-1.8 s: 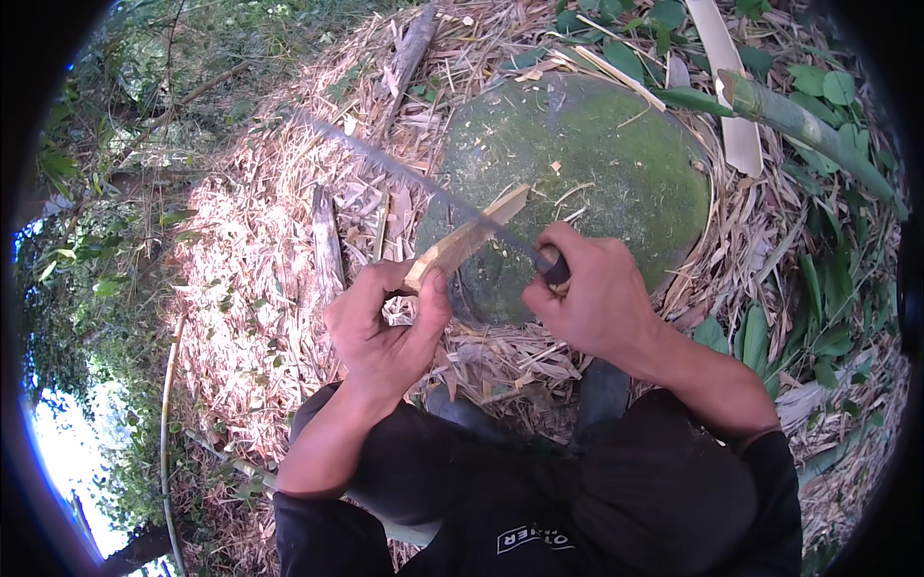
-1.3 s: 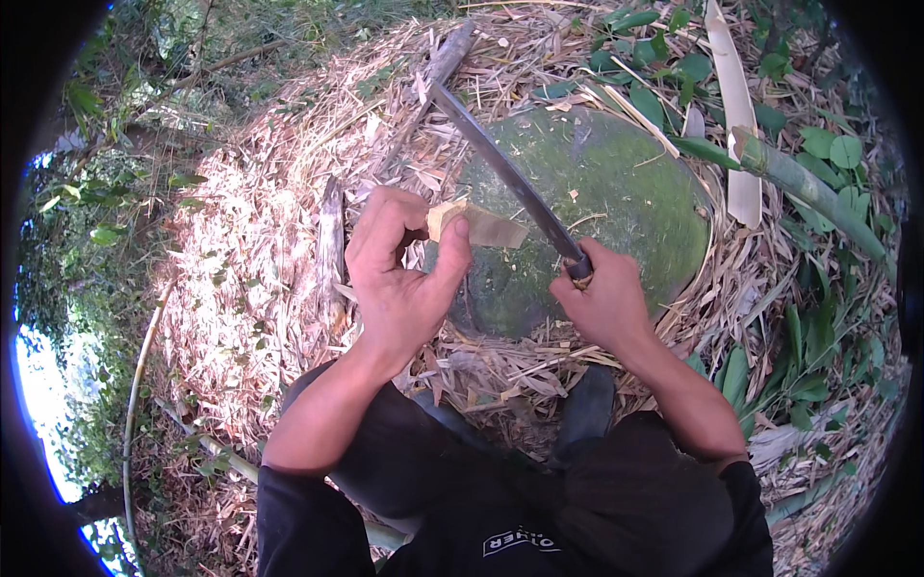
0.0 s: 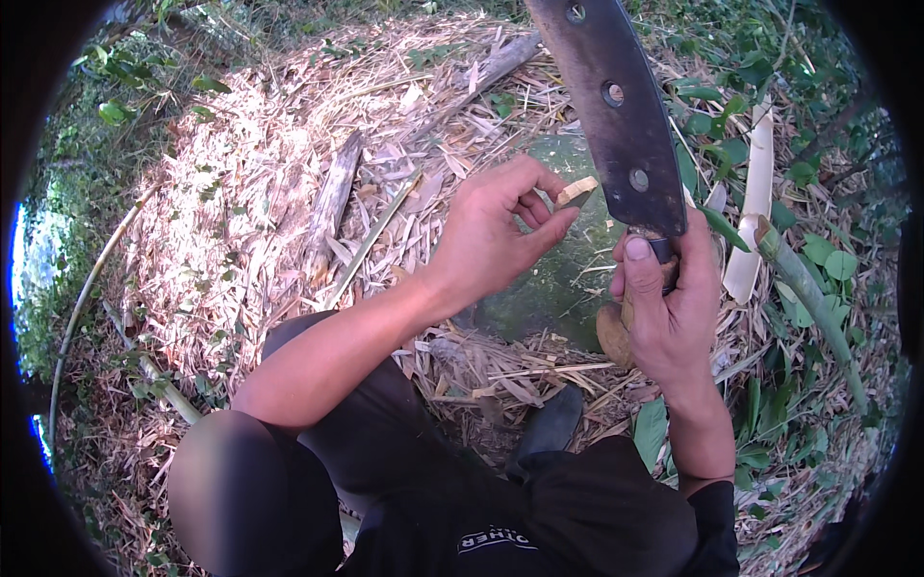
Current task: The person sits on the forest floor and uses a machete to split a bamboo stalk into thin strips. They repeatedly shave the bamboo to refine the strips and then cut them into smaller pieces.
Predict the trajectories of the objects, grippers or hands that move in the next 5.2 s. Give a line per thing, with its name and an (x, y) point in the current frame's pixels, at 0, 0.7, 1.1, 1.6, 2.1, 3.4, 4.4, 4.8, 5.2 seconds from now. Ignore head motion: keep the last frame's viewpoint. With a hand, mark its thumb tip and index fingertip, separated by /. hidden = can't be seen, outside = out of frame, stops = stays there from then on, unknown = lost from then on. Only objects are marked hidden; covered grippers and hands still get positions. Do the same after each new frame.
machete with holes in blade: (624, 130) (601, 138) (599, 142) (606, 151) (699, 157) (771, 192) (711, 198) (726, 197) (617, 230)
bamboo piece with green skin: (575, 193) (570, 199) (573, 200) (579, 205) (628, 202) (690, 249) (716, 275) (733, 290) (671, 333)
flat pale bamboo strip: hidden hidden hidden hidden hidden hidden (768, 268) (790, 291) (647, 357)
left hand: (566, 218)/(559, 195) (568, 219)/(559, 200) (571, 219)/(557, 200) (577, 223)/(564, 216) (604, 226)/(602, 202) (544, 266)/(546, 222) (618, 321)/(622, 314) (632, 336)/(632, 325) (720, 380)/(706, 304)
right hand: (632, 240)/(640, 203) (617, 247)/(630, 204) (610, 251)/(631, 209) (617, 257)/(639, 235) (659, 285)/(685, 263) (693, 304)/(705, 304) (719, 314)/(727, 297) (704, 306)/(712, 298) (649, 329)/(654, 307)

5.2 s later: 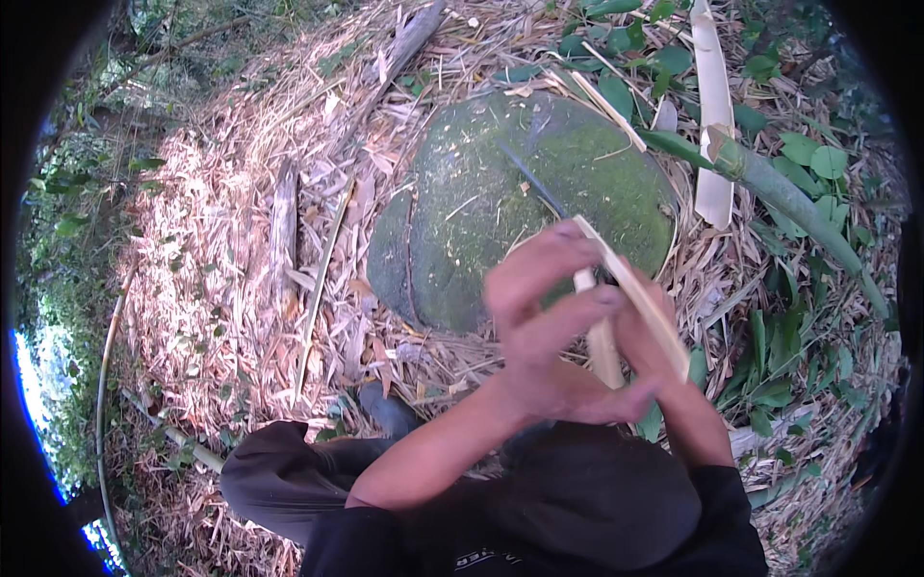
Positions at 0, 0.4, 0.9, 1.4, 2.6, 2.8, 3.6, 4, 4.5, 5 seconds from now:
machete with holes in blade: (543, 190) (555, 220) (552, 220) (577, 221) (589, 223) (587, 222) (623, 187) (621, 163) (601, 181) (621, 182)
bamboo piece with green skin: (635, 293) (611, 291) (617, 314) (422, 227) (409, 214) (416, 210) (521, 216) (518, 216) (524, 231) (529, 230)
flat pale bamboo strip: (599, 335) (561, 342) stops
left hand: (666, 379)/(613, 294) (581, 345)/(571, 327) (610, 390)/(634, 370) (375, 225)/(361, 220) (351, 211)/(343, 214) (394, 198)/(406, 176) (560, 207)/(536, 210) (566, 206)/(540, 206) (570, 222)/(545, 221) (576, 219)/(550, 217)
right hand: (608, 293)/(608, 266) (597, 297)/(613, 291) (591, 301)/(607, 289) (587, 294)/(599, 280) (590, 296)/(593, 285) (587, 295)/(593, 283) (640, 269)/(651, 239) (635, 241)/(645, 218) (630, 259)/(638, 241) (642, 261)/(652, 244)

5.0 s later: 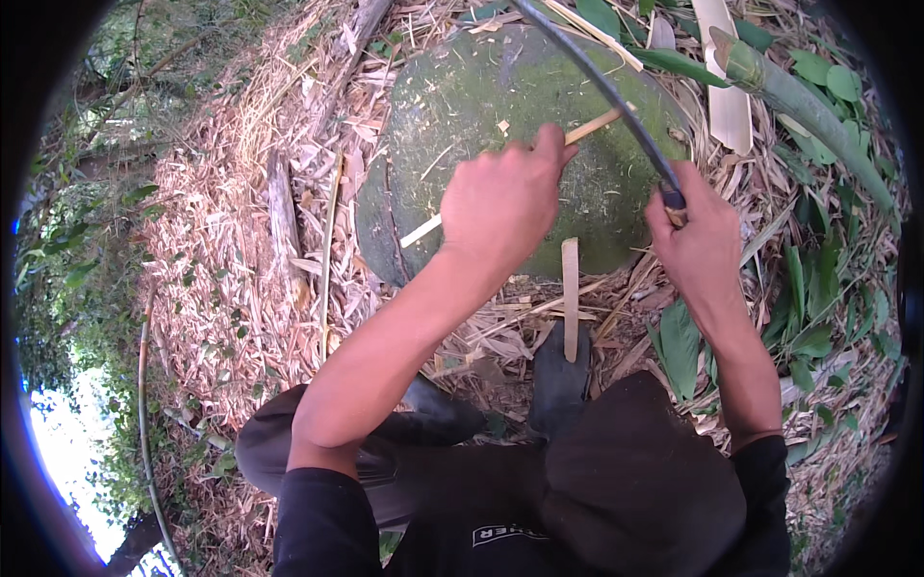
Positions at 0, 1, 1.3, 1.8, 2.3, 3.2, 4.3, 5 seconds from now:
machete with holes in blade: (618, 104) (591, 102) (604, 100) (617, 94) (609, 97) (616, 82) (620, 79) (590, 71)
bamboo piece with green skin: (517, 173) (511, 169) (507, 168) (503, 159) (502, 166) (497, 174) (499, 174) (505, 170)
left hand: (570, 152)/(540, 155) (560, 155)/(530, 161) (563, 146)/(533, 149) (564, 136)/(530, 147) (545, 143)/(519, 144) (559, 145)/(527, 154) stops
right hand: (657, 195)/(666, 174) (641, 185)/(647, 162) (644, 181)/(647, 159) (645, 175)/(646, 155) (645, 181)/(650, 159) (629, 164)/(635, 134) stops

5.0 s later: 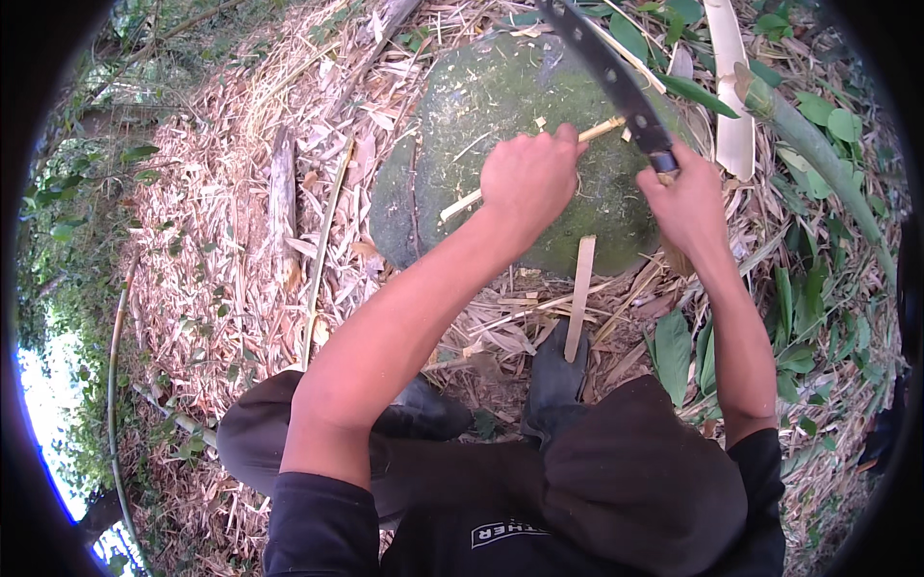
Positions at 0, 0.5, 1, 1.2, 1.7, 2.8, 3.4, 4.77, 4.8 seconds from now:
machete with holes in blade: (621, 87) (625, 93) (577, 74) (531, 71) (453, 57) (671, 113) (658, 133) (631, 120) (637, 114)
bamboo piece with green skin: (531, 166) (527, 161) (484, 156) (430, 171) (428, 161) (548, 154) (545, 159) (552, 178) (554, 174)
left hand: (585, 146)/(555, 150) (573, 134)/(544, 143) (520, 124)/(499, 140) (463, 132)/(447, 151) (455, 126)/(438, 145) (599, 135)/(569, 142) (595, 141)/(564, 145) (608, 155)/(577, 160) (607, 156)/(575, 161)
right hand: (652, 171)/(658, 152) (646, 166)/(656, 150) (605, 129)/(621, 117) (568, 126)/(586, 114) (500, 103)/(512, 84) (678, 198)/(693, 190) (680, 212)/(693, 201) (662, 176)/(665, 173) (663, 175)/(666, 172)

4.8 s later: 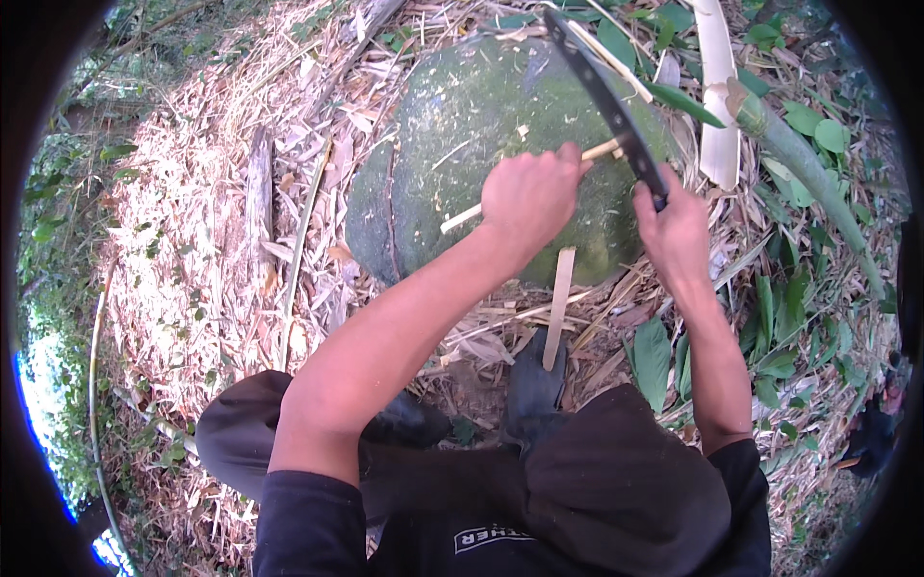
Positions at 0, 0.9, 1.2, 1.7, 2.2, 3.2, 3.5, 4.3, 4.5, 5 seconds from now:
machete with holes in blade: (618, 123) (643, 107) (643, 105) (607, 122) (650, 122) (684, 125) (644, 158) (728, 121) (712, 63) (600, 34)
bamboo piece with green skin: (531, 183) (524, 183) (525, 177) (534, 174) (537, 145) (467, 163) (482, 161) (536, 102) (551, 107) (572, 131)
left hand: (586, 165)/(553, 170) (580, 164)/(549, 167) (577, 158)/(550, 167) (576, 150)/(549, 169) (591, 130)/(559, 161) (442, 103)/(479, 96) (459, 118)/(494, 108) (517, 80)/(537, 67) (550, 99)/(561, 95) (579, 139)/(580, 133)
right hand: (643, 185)/(646, 182) (640, 170)/(645, 168) (642, 175)/(644, 169) (637, 175)/(639, 167) (646, 188)/(644, 175) (656, 218)/(654, 223) (632, 249)/(634, 239) (696, 217)/(692, 188) (704, 173)/(700, 126) (649, 172)/(647, 123)

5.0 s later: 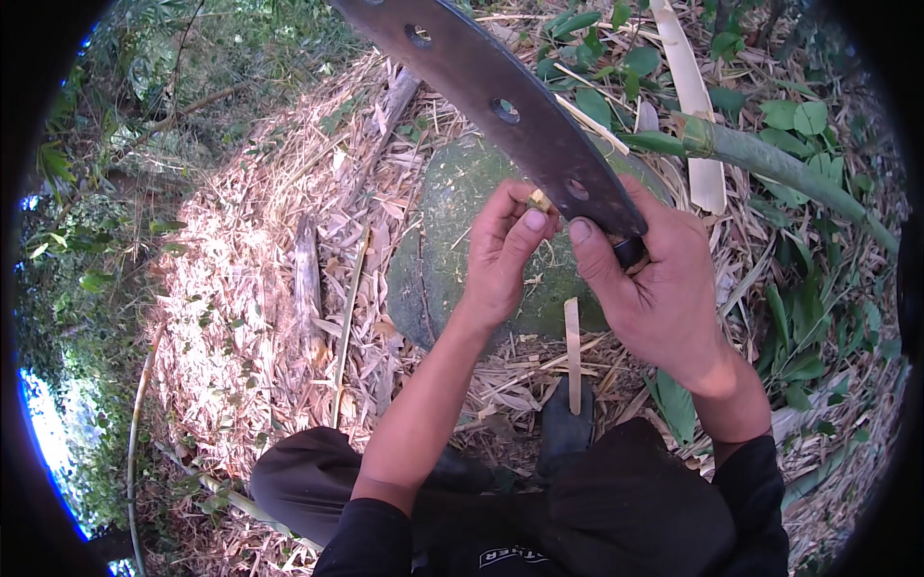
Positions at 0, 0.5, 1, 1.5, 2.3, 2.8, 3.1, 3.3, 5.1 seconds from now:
machete with holes in blade: (527, 133) (527, 133) (525, 143) (534, 139) (548, 135) (557, 120) (573, 112) (577, 116) (544, 109)
bamboo piece with green skin: (539, 203) (541, 205) (545, 210) (548, 211) (564, 198) (574, 189) (573, 187) (576, 185) (565, 149)
left hand: (540, 209)/(548, 202) (542, 210)/(551, 199) (554, 222)/(550, 198) (549, 228)/(542, 200) (560, 217)/(558, 185) (563, 216)/(554, 172) (517, 210)/(491, 161) (501, 206)/(479, 160) outside
right hand: (578, 222)/(576, 186) (577, 223)/(576, 188) (575, 230)/(582, 202) (587, 236)/(582, 204) (606, 234)/(602, 199) (616, 216)/(614, 183) (629, 202)/(647, 194) (634, 204)/(659, 201) (590, 159)/(608, 151)

